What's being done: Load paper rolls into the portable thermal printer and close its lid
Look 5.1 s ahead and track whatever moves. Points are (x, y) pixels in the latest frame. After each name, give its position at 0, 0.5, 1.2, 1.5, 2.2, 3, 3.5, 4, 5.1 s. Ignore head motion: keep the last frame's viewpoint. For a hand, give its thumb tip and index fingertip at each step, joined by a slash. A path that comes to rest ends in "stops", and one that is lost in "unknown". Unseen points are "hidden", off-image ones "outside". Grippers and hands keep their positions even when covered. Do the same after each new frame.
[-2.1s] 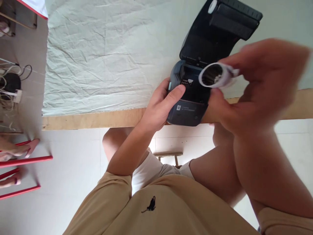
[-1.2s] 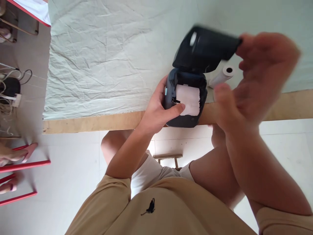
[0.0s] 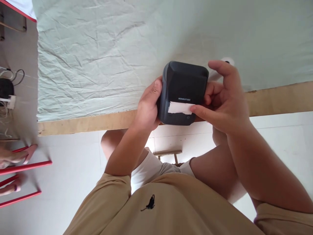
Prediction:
thin paper roll with wide black core: (180, 108) (185, 89) (188, 91) (204, 83) (257, 55) stops
thick paper roll with small core: (226, 63) (226, 63) (226, 63) (226, 63) (226, 63) (229, 69) (182, 93) (187, 109) (179, 108)
left hand: (150, 68)/(171, 88) (168, 72)/(181, 84) (175, 75)/(178, 90) (176, 75)/(180, 87) (172, 78)/(182, 87) (176, 76)/(180, 83) (182, 89)/(179, 84) (189, 103)/(175, 72) (153, 69)/(172, 87)
right hand: (185, 110)/(202, 66) (214, 72)/(216, 68) (188, 91)/(191, 77) unknown

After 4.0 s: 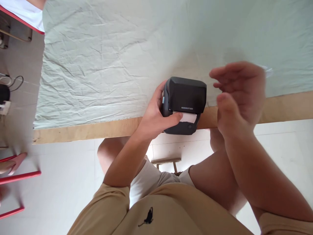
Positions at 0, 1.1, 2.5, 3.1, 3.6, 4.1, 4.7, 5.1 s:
black portable thermal printer: (183, 104) (180, 102) (182, 97) (182, 97) (182, 96) (182, 97) (182, 98) (185, 99)
thin paper roll with wide black core: (267, 71) (267, 71) (267, 71) (244, 72) (241, 76) (244, 78) (187, 98) (187, 102)
thick paper roll with small core: (187, 117) (179, 117) (214, 83) stops
left hand: (189, 113)/(175, 84) (156, 82)/(173, 97) (172, 87)/(177, 92) (173, 86)/(177, 92) (175, 88)/(176, 93) (171, 85)/(176, 92) (173, 89)/(175, 88) (186, 107)/(174, 81)
right hand: (212, 99)/(216, 70) (186, 113)/(194, 81) (201, 93)/(207, 79) (227, 86)/(240, 60) (227, 90)/(238, 64) (229, 85)/(243, 61) (194, 100)/(186, 104) (216, 91)/(224, 57)

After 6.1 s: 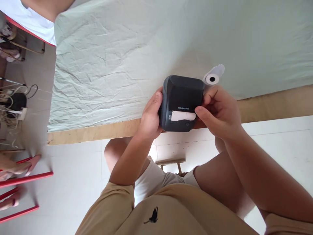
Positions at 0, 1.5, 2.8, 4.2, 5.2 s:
thin paper roll with wide black core: (183, 116) (260, 72) (250, 73) stops
thick paper roll with small core: (211, 80) (211, 80) (208, 93) (189, 97) (182, 117)
left hand: (161, 86)/(172, 93) (169, 91)/(177, 94) (171, 89)/(176, 96) (173, 92)/(179, 98) (178, 99)/(176, 90)
right hand: (190, 108)/(205, 108) (232, 75)/(237, 73) (203, 102)/(203, 79) (198, 94)/(192, 99) (185, 105)/(188, 81)

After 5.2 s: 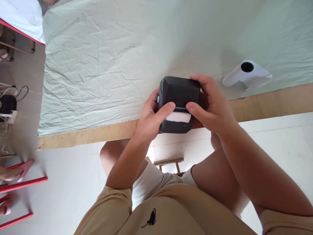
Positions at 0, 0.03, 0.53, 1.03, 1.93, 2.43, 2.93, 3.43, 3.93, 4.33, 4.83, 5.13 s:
thin paper roll with wide black core: (242, 73) (242, 73) (242, 73) (242, 73) (242, 73) (242, 73) (242, 73) (234, 75) (197, 89) (179, 95) (179, 102) (181, 104)
thick paper roll with small core: (178, 117) (178, 117) (176, 114) (179, 102) (192, 92) (213, 80) (210, 80) stops
left hand: (173, 100)/(171, 90) (173, 99)/(172, 90) (152, 85)/(163, 96) (158, 85)/(168, 101) (164, 86)/(169, 98) (165, 86)/(171, 96) (163, 87)/(172, 95) (162, 85)/(172, 95) (167, 90)/(171, 95) (167, 90)/(173, 95) (180, 103)/(170, 83) (182, 108)/(171, 83)
right hand: (181, 105)/(184, 81) (181, 106)/(183, 81) (188, 105)/(188, 80) unknown

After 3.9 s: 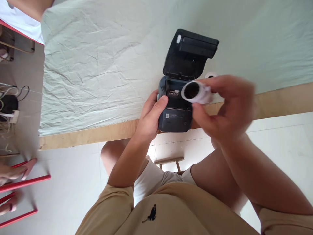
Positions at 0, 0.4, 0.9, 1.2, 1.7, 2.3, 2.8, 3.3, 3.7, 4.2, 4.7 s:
thin paper roll with wide black core: (196, 92) (178, 96) (178, 103) (180, 105) (177, 119) (179, 119) (179, 117) stops
left hand: (166, 90)/(171, 95) (167, 90)/(172, 95) (179, 103)/(169, 83) (181, 108)/(170, 83) (175, 99)/(172, 91) (176, 93)/(172, 92) (175, 96)/(172, 91) (175, 95)/(172, 92) (174, 95)/(173, 92) (174, 96)/(172, 90) (150, 86)/(170, 92)
right hand: (202, 97)/(208, 77) (188, 94)/(182, 99) (205, 98)/(197, 93) (206, 96)/(217, 63) (183, 109)/(194, 99) (211, 101)/(208, 109) (227, 93)/(229, 110) (223, 89)/(223, 105) (225, 87)/(227, 105) (230, 85)/(226, 99) (187, 106)/(203, 111)

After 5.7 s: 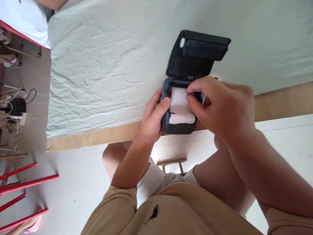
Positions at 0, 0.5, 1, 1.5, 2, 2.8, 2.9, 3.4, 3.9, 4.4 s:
thin paper roll with wide black core: (182, 101) (184, 101) (279, 64) (243, 69) stops
thick paper roll with small core: (217, 78) (217, 78) (217, 78) (217, 78) (213, 90) (212, 91) (221, 87) (188, 91) (176, 104) (184, 116)
left hand: (169, 91)/(175, 93) (171, 92)/(178, 95) (169, 91)/(177, 93) (170, 92)/(177, 93) (170, 90)/(177, 92) (167, 91)/(177, 93) (167, 92)/(176, 94) (171, 91)/(177, 93) (179, 101)/(177, 93) (188, 118)/(170, 83)
right hand: (192, 93)/(189, 99) (188, 105)/(181, 99) (269, 52)/(276, 50) (220, 84)/(248, 52) (205, 97)/(201, 79) (203, 98)/(204, 76) (206, 97)/(218, 69) (194, 97)/(188, 90) (184, 116)/(183, 115) (226, 108)/(227, 69)

